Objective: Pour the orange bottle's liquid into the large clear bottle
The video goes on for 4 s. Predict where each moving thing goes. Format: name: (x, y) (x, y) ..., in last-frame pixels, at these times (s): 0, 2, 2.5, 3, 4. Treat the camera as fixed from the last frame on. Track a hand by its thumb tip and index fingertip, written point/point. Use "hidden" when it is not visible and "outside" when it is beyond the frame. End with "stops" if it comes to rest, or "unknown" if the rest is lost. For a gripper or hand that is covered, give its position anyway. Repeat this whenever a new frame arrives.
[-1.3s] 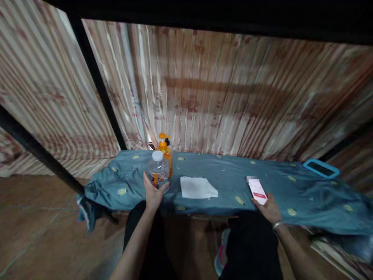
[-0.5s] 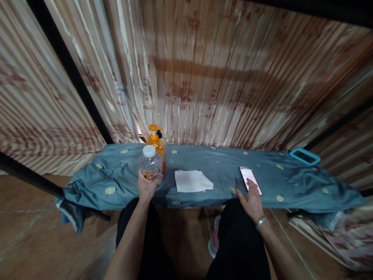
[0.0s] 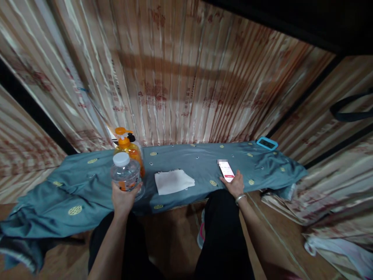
smartphone: (226, 170) (234, 166) (243, 163) stops
white bottle cap: (121, 159) (111, 161) (108, 162) (105, 162) hidden
right hand: (222, 174)/(233, 168) (232, 168)/(240, 165) (239, 167)/(247, 164) stops

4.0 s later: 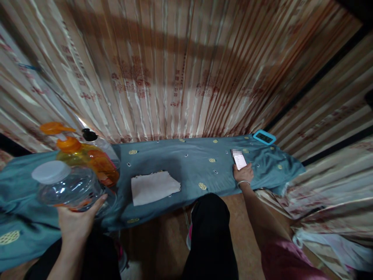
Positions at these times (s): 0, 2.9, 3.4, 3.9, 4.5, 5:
large clear plastic bottle: hidden hidden hidden (86, 188) (96, 188) (94, 189)
white bottle cap: hidden hidden hidden (72, 167) (45, 176) hidden
right hand: (234, 165)/(244, 161) (237, 167)/(247, 164) (229, 169)/(233, 166) (224, 168)/(226, 165) (10, 190)/(68, 166) (40, 181)/(75, 170)

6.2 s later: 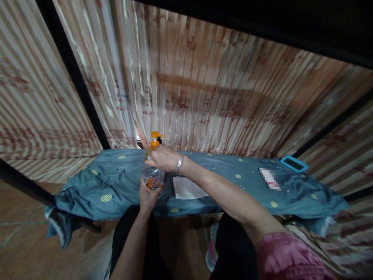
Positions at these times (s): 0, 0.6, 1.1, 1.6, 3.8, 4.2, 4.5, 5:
white bottle cap: hidden (151, 158) (152, 159) (151, 158) hidden (218, 185) (218, 185) hidden
orange bottle: (149, 152) (149, 152) (149, 152) (149, 152) (149, 152) (152, 153) (153, 153) (179, 158)
orange pump with tube: (155, 142) (155, 142) (155, 142) (155, 142) (155, 142) (155, 144) (156, 143) (187, 136)
left hand: (163, 182)/(149, 176) (163, 182)/(149, 175) (163, 182)/(149, 175) (163, 182)/(149, 175) (162, 183)/(140, 172) (162, 183)/(148, 177) (162, 183)/(150, 177) (162, 180)/(149, 174)
right hand: (142, 162)/(150, 157) (147, 163)/(147, 157) (150, 162)/(148, 156) (148, 164)/(147, 155) (197, 170)/(197, 163) (152, 151)/(154, 143) (150, 148)/(153, 146) (179, 139)/(181, 139)

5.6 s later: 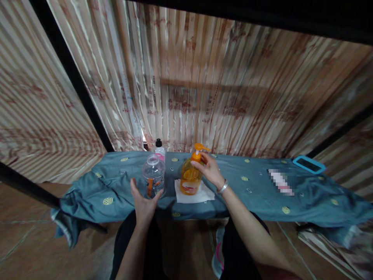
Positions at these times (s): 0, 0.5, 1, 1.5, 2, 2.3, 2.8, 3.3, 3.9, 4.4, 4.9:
orange pump with tube: (196, 156) (198, 156) (198, 153) (192, 152) stops
left hand: (160, 189)/(131, 178) (197, 181)/(185, 162) (196, 189)/(189, 173) stops
right hand: (189, 161)/(192, 157) (190, 161)/(194, 157) (193, 168)/(194, 161) (196, 168)/(196, 158) (192, 168)/(197, 157) (194, 164)/(193, 160) (193, 165)/(194, 160) stops

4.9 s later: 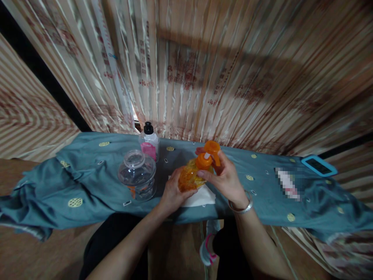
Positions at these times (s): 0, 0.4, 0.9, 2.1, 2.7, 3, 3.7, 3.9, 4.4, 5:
orange pump with tube: (205, 160) (227, 147) (237, 123) hidden (290, 119) (294, 116) (262, 179) (257, 187) (255, 188) (257, 191)
left hand: (196, 190)/(187, 168) (196, 189)/(187, 167) (196, 188)/(188, 167) (195, 187)/(189, 167) (194, 185)/(188, 166) (194, 185)/(187, 166) (193, 184)/(186, 165) (192, 184)/(185, 164) (192, 187)/(186, 164) (172, 222)/(162, 197)
right hand: (195, 173)/(202, 154) (216, 154)/(219, 148) (223, 132)/(223, 129) unknown

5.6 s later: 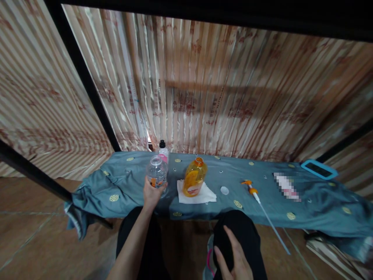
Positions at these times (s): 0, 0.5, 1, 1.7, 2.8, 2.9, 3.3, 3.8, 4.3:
large clear plastic bottle: (157, 173) (162, 189) (209, 227) (229, 208) (229, 206) (228, 206) (229, 206) (228, 208) (229, 211)
orange bottle: (195, 177) (195, 177) (195, 177) (195, 175) (202, 175) (202, 175) (203, 174) stops
left hand: (165, 182)/(154, 176) (171, 201)/(160, 190) (218, 262)/(208, 222) (199, 178)/(184, 155) (207, 184)/(202, 169) (206, 184)/(202, 168) (205, 183)/(201, 167) stops
right hand: (217, 247)/(223, 228) (195, 232)/(188, 222) (218, 236)/(199, 234) (244, 231)/(226, 220) (244, 224)/(235, 218) (244, 224)/(235, 218) (245, 226)/(237, 221) (246, 229)/(239, 224) (253, 237)/(240, 226)

